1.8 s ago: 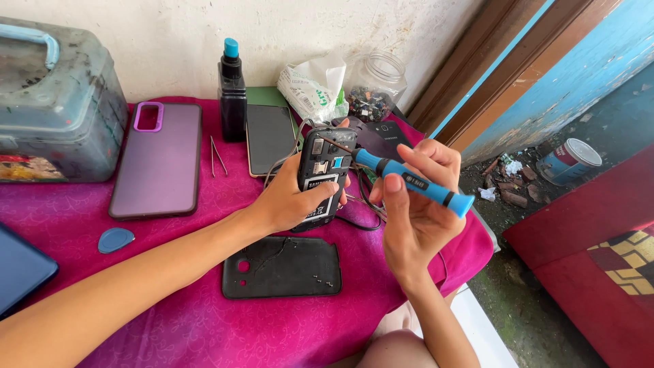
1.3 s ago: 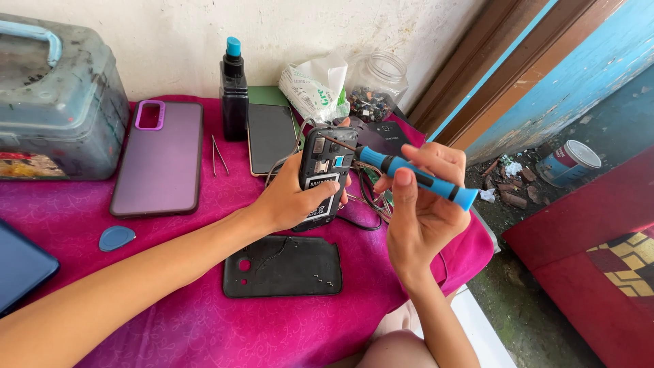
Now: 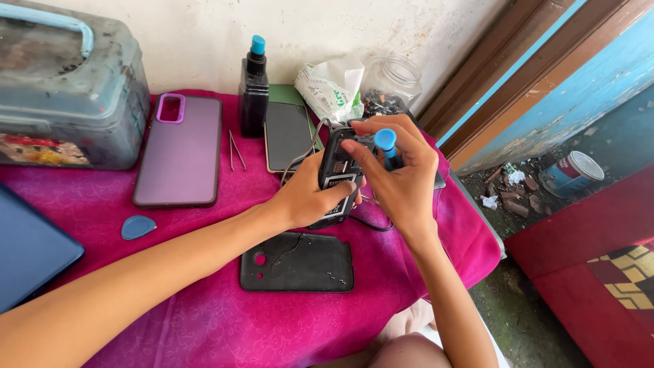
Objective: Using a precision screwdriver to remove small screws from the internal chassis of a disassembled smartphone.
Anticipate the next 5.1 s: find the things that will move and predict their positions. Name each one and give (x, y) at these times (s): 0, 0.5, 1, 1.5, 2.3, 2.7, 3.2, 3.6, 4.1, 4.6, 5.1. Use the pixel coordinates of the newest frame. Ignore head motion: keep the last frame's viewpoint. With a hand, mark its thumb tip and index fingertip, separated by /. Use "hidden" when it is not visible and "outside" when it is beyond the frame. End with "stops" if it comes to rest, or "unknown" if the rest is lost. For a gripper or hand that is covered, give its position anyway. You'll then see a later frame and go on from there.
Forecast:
blue precision screwdriver: (389, 150) (370, 143) (366, 252) (359, 264) (428, 192) (400, 211) (399, 209) (405, 206) (398, 218) stops
left hand: (356, 190)/(363, 183) (354, 189)/(360, 182) (356, 184)/(363, 180) (355, 184)/(362, 175) (355, 193)/(358, 172) (360, 192)/(359, 169) (360, 191)/(360, 174) stops
right hand: (341, 141)/(353, 123) (340, 134)/(340, 129) (347, 258)/(342, 250) (341, 272)/(344, 273) (455, 186)/(430, 182) (362, 199)/(404, 206) (366, 198)/(399, 206) (376, 198)/(405, 205) (364, 208)/(397, 219) stops

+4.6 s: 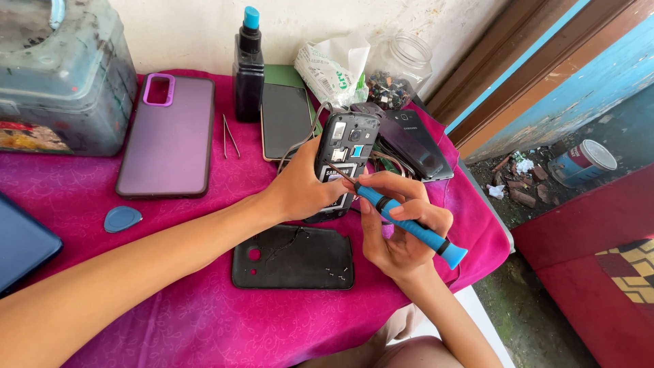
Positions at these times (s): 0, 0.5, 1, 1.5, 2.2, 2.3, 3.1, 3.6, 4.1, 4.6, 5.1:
right hand: (360, 199)/(396, 211) (360, 199)/(398, 210) (360, 199)/(397, 211) (363, 198)/(398, 212) (361, 199)/(396, 212) (359, 200)/(395, 213) (366, 204)/(375, 202) (367, 234)/(365, 208) (371, 216)/(384, 200) (375, 215)/(396, 192) (392, 215)/(404, 194)

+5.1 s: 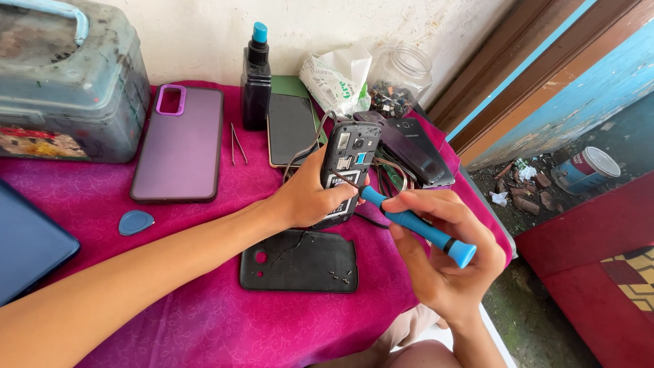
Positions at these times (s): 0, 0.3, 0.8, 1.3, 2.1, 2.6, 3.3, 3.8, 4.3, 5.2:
blue precision screwdriver: (404, 216) (400, 217) (397, 221) (398, 217) (401, 211) (407, 205) (411, 198) (430, 206) (413, 232) (409, 227)
left hand: (354, 186)/(360, 175) (352, 187)/(361, 174) (356, 184)/(360, 173) (355, 184)/(363, 174) (354, 185)/(361, 173) (356, 185)/(360, 169) (358, 187)/(360, 174) (356, 187)/(362, 176) (358, 151)/(361, 177) (352, 149)/(361, 169)
right hand: (395, 218)/(407, 198) (387, 230)/(403, 197) (387, 238)/(402, 209) (395, 234)/(426, 194) (403, 246)/(418, 199) (389, 210)/(416, 165) (412, 205)/(449, 166) (444, 212)/(451, 194) (435, 219)/(429, 226) (360, 261)/(403, 218)

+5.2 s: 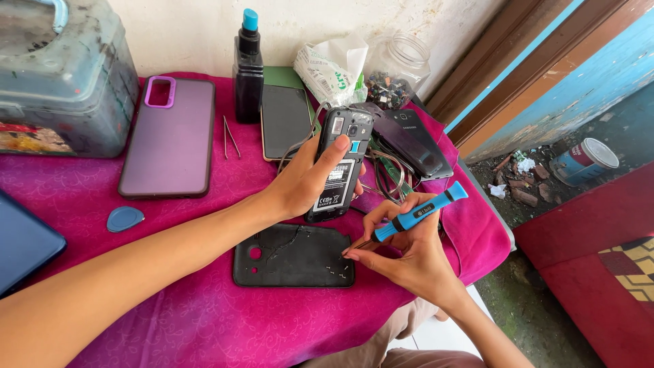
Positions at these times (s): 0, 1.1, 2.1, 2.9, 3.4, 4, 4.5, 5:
opened black smartphone: (339, 164) (336, 161) (331, 155) stops
blue precision screwdriver: (407, 220) (408, 209) (407, 238) (393, 243) (385, 248) (395, 239) (390, 241) (389, 236)
left hand: (347, 139)/(357, 161) (351, 174)/(360, 172) (370, 162)/(353, 144) (362, 150)/(352, 142) (345, 144)/(349, 152) (345, 146)/(352, 150) stops
right hand: (357, 255)/(400, 210) (390, 214)/(404, 202) (375, 233)/(403, 225) (364, 237)/(382, 228) (370, 245)/(366, 244) (379, 250)/(387, 232) (380, 254)/(416, 193) (392, 256)/(415, 201)

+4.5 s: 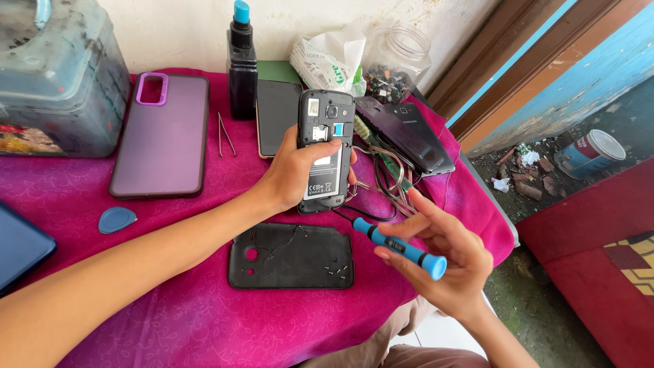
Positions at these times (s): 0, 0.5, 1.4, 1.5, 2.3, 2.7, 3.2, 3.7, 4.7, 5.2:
blue precision screwdriver: (389, 241) (389, 236) (389, 229) (393, 227) (393, 227) (393, 230) (400, 220) (404, 222) (409, 225) (409, 223)
left hand: (342, 141)/(347, 147) (341, 141)/(348, 143) (341, 142)/(348, 147) (341, 140)/(349, 147) (339, 143)/(348, 145) (340, 142)/(349, 145) (338, 141)/(347, 143) (335, 139)/(344, 142) (352, 139)/(340, 129) (361, 140)/(345, 129)
right hand: (380, 255)/(416, 192) (391, 256)/(414, 200) (400, 247)/(414, 202) (409, 248)/(423, 197) (405, 243)/(421, 197) (399, 246)/(421, 206) (406, 234)/(424, 194) (408, 235)/(431, 190) (401, 224)/(399, 212) (402, 226)/(399, 212)

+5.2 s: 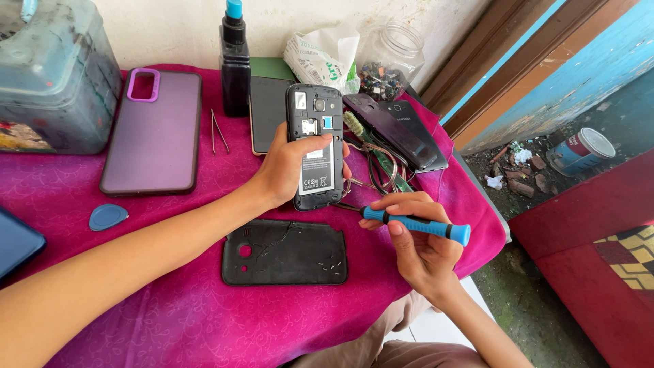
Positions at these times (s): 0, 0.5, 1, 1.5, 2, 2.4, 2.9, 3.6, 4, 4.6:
right hand: (396, 223)/(394, 209) (393, 224)/(390, 210) (404, 223)/(400, 210) (402, 222)/(397, 210) (398, 223)/(396, 209) (395, 224)/(393, 210) (384, 227)/(385, 214) (393, 221)/(402, 206) (410, 214)/(422, 193) (406, 215)/(412, 209)

